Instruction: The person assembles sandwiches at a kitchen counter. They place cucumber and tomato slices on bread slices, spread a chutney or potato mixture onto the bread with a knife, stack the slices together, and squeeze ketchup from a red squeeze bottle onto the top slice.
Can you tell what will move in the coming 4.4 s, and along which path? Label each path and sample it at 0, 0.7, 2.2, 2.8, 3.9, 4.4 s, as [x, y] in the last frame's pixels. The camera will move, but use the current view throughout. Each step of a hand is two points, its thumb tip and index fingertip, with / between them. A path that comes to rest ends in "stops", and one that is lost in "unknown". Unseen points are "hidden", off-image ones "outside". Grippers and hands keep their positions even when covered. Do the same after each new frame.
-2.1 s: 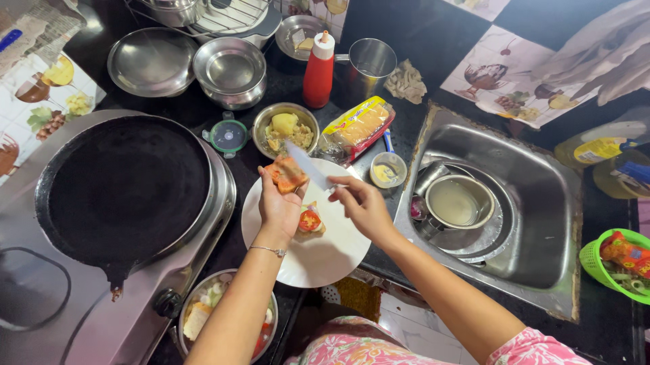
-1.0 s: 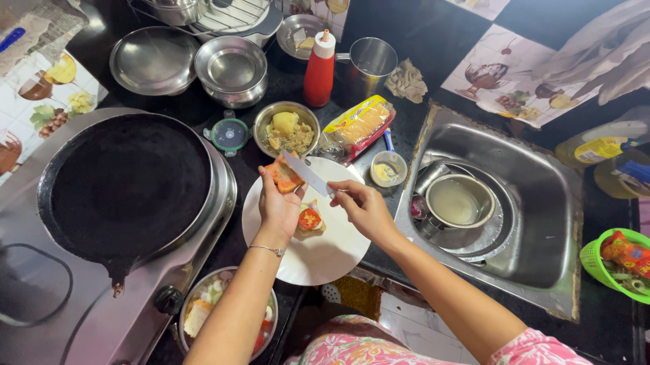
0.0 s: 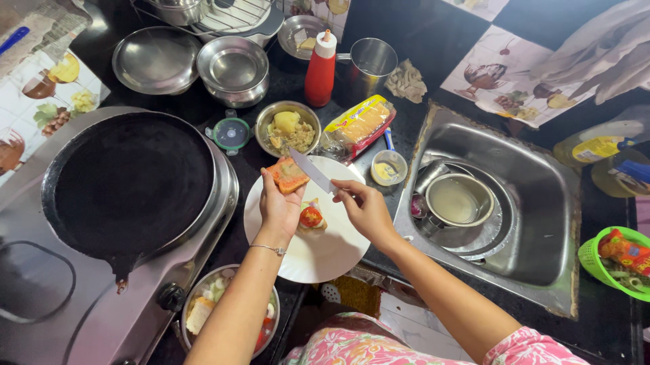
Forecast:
red-handled knife: [328, 186] [319, 189] [344, 179] [342, 188] [318, 155] [304, 154]
bread slice with ketchup: [287, 174] [291, 174] [290, 173] [287, 176] [267, 189] [266, 197]
left hand: [262, 171]/[284, 157] [253, 170]/[288, 157] [265, 164]/[287, 154] [261, 168]/[283, 157] [242, 186]/[261, 172] [239, 193]/[257, 179]
right hand: [341, 193]/[333, 183] [340, 202]/[326, 190] [358, 189]/[349, 176] [362, 205]/[350, 189] [336, 173]/[325, 157] [318, 162]/[319, 137]

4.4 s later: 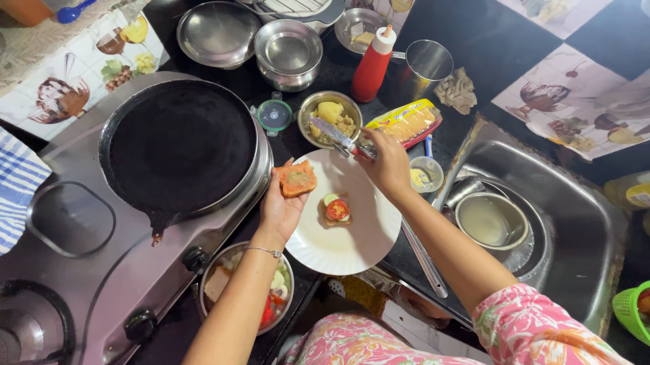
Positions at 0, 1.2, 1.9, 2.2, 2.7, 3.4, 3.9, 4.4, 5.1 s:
red-handled knife: [345, 142] [358, 162] stops
bread slice with ketchup: [298, 179] [303, 191] [338, 198] [344, 211] [347, 234] [347, 226] [352, 222] [338, 201] [337, 202]
left hand: [273, 170]/[292, 160] [279, 179]/[304, 171] [313, 193]/[326, 192] [321, 205]/[334, 205] [327, 224]/[336, 229] [328, 216]/[340, 217] [326, 215]/[336, 228] [325, 202]/[324, 198] [327, 205]/[321, 202]
right hand: [356, 154]/[362, 128] [334, 221]/[343, 173] [348, 216]/[351, 182] [355, 232]/[355, 197] [362, 246]/[359, 219] [353, 245]/[359, 209] [363, 226]/[363, 219] [346, 197]/[346, 193] [344, 196]/[346, 185]

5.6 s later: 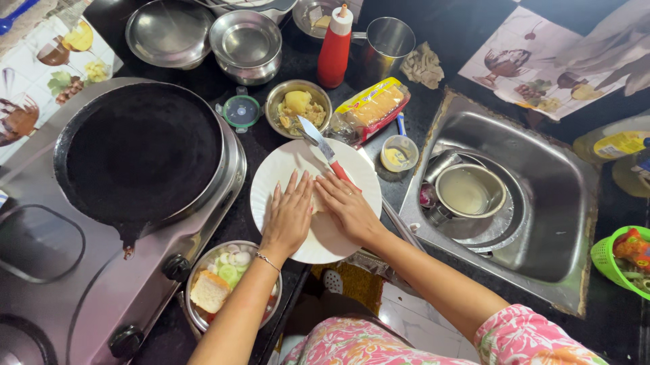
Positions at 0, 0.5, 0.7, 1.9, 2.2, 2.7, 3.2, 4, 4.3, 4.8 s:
bread slice with ketchup: [315, 203] [315, 203] [315, 203] [291, 169] [292, 166] [291, 168] [296, 162] [305, 151] stops
yellow and red bread packet: [370, 111] [370, 111] [370, 111] [370, 111] [370, 111] [370, 111] [370, 111] [370, 111] [376, 104] [383, 95]
left hand: [311, 207]/[311, 177] [315, 207]/[313, 180] [315, 207]/[311, 179] [280, 172]/[277, 158] [281, 176]/[282, 156] [281, 179]/[285, 155] [302, 188]/[292, 153] [306, 163]/[308, 143] [343, 135]/[344, 135] [352, 116]/[351, 111]
right hand: [328, 210]/[315, 181] [325, 211]/[316, 182] [325, 211]/[314, 182] [302, 182]/[303, 163] [306, 181]/[305, 151] [301, 181]/[298, 160] [299, 192]/[297, 159] [345, 163]/[347, 144] [381, 121]/[392, 96] [371, 128]/[371, 120]

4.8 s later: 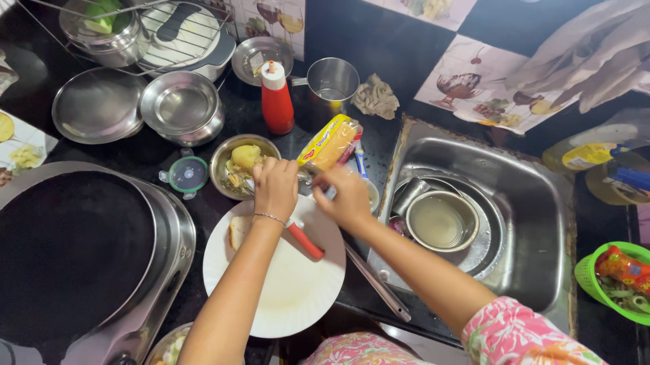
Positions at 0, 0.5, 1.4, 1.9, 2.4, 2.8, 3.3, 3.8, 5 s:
red-handled knife: [291, 226] [291, 226] [291, 226] [291, 226] [291, 226] [291, 226] [291, 226] [291, 226] [301, 194]
plain bread slice: hidden hidden hidden hidden [311, 178] [310, 174] [264, 190] [243, 231] [274, 259]
white bread slice: hidden hidden hidden hidden hidden [309, 180] [267, 204] [236, 238] [242, 245]
left hand: [298, 176]/[296, 172] [300, 174]/[302, 169] [301, 184]/[313, 173] [298, 181]/[308, 166] [300, 194]/[299, 168] [301, 190]/[298, 170] [219, 185]/[269, 168] [213, 215]/[250, 202] [238, 217]/[245, 215]
right hand: [318, 189]/[317, 181] [304, 198]/[302, 178] [316, 181]/[326, 180] [308, 193]/[317, 175] [315, 191]/[314, 174] [319, 186]/[312, 166] [282, 211]/[274, 193] [251, 250]/[247, 220] [311, 211]/[310, 197]

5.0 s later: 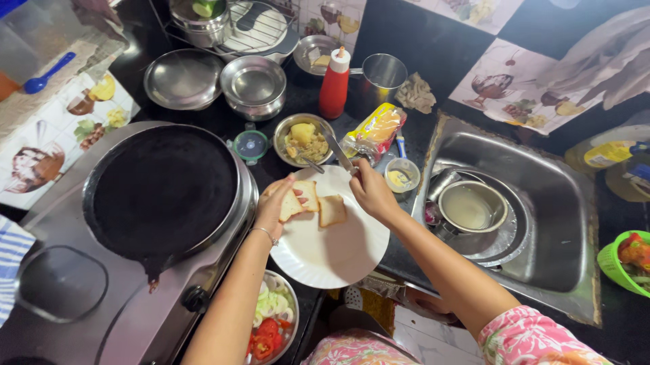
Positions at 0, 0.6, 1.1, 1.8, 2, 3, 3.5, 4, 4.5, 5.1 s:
red-handled knife: [346, 163] [341, 156] [340, 156] [332, 155] [331, 150] [331, 149] [332, 151] [335, 162] [341, 154] [347, 175]
white bread slice: [290, 205] [311, 194] [315, 186] [301, 195] [318, 196] [307, 187] [312, 188] [304, 185] [286, 175] [296, 174]
left hand: [291, 178]/[293, 180] [313, 171]/[317, 163] [312, 166]/[318, 162] [296, 178]/[297, 175] [316, 179]/[316, 176] [307, 172]/[294, 156] [310, 177]/[299, 161] [304, 175]/[295, 155] [255, 156]/[278, 146] [265, 159]/[293, 142]
right hand: [355, 178]/[355, 166] [347, 167]/[346, 158] [346, 167]/[345, 155] [348, 154]/[342, 150] [346, 150]/[340, 148] [348, 149]/[338, 148] [341, 151]/[334, 153] [343, 159]/[334, 158] [353, 152]/[340, 150] [358, 179]/[347, 171]

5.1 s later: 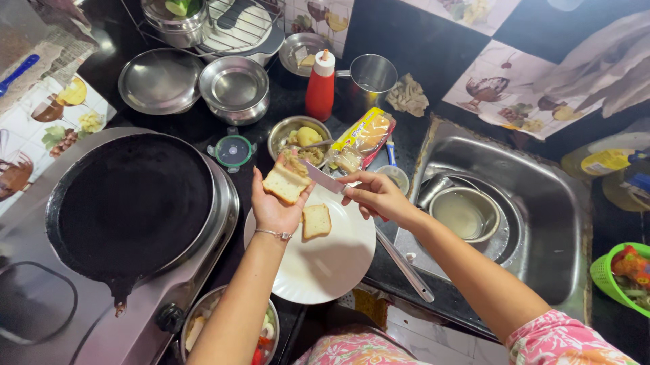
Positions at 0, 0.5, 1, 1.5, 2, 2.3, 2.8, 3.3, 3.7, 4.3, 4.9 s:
red-handled knife: [338, 187] [324, 195] [318, 206] [325, 214] [321, 198] [326, 203] [338, 205] [314, 204] [310, 212] [308, 218] [307, 207]
left hand: [254, 168]/[283, 151] [260, 175]/[284, 156] [262, 177]/[279, 159] [253, 178]/[271, 158] [266, 177]/[288, 158] [266, 179]/[289, 160] [253, 175]/[274, 155] [264, 177]/[289, 158] [263, 180]/[289, 162] stops
right hand: [349, 191]/[339, 182] [344, 216]/[331, 200] [334, 232]/[323, 214] [346, 236]/[333, 222] [338, 220]/[328, 204] [341, 225]/[328, 211] [355, 225]/[342, 209] [332, 224]/[322, 209] [329, 230]/[318, 216] [333, 238]/[318, 222] [328, 226]/[317, 215]

